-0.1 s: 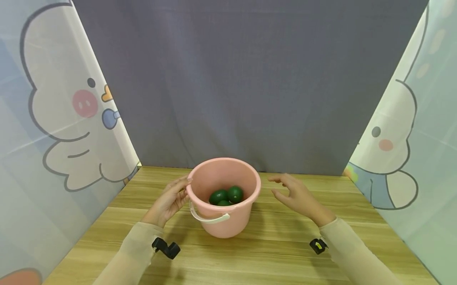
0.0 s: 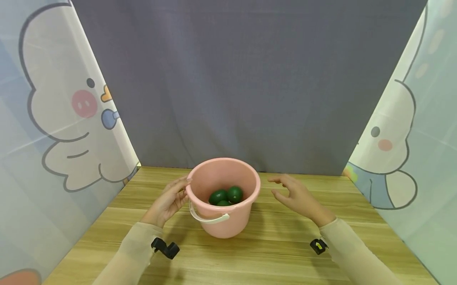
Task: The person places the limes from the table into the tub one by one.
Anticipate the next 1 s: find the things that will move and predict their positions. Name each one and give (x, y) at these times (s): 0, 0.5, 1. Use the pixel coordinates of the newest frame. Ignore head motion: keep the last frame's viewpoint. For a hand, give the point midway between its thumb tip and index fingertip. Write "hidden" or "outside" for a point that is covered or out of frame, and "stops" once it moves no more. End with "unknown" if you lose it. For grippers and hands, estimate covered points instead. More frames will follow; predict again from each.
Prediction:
right hand: (272, 189) (276, 194) (280, 199)

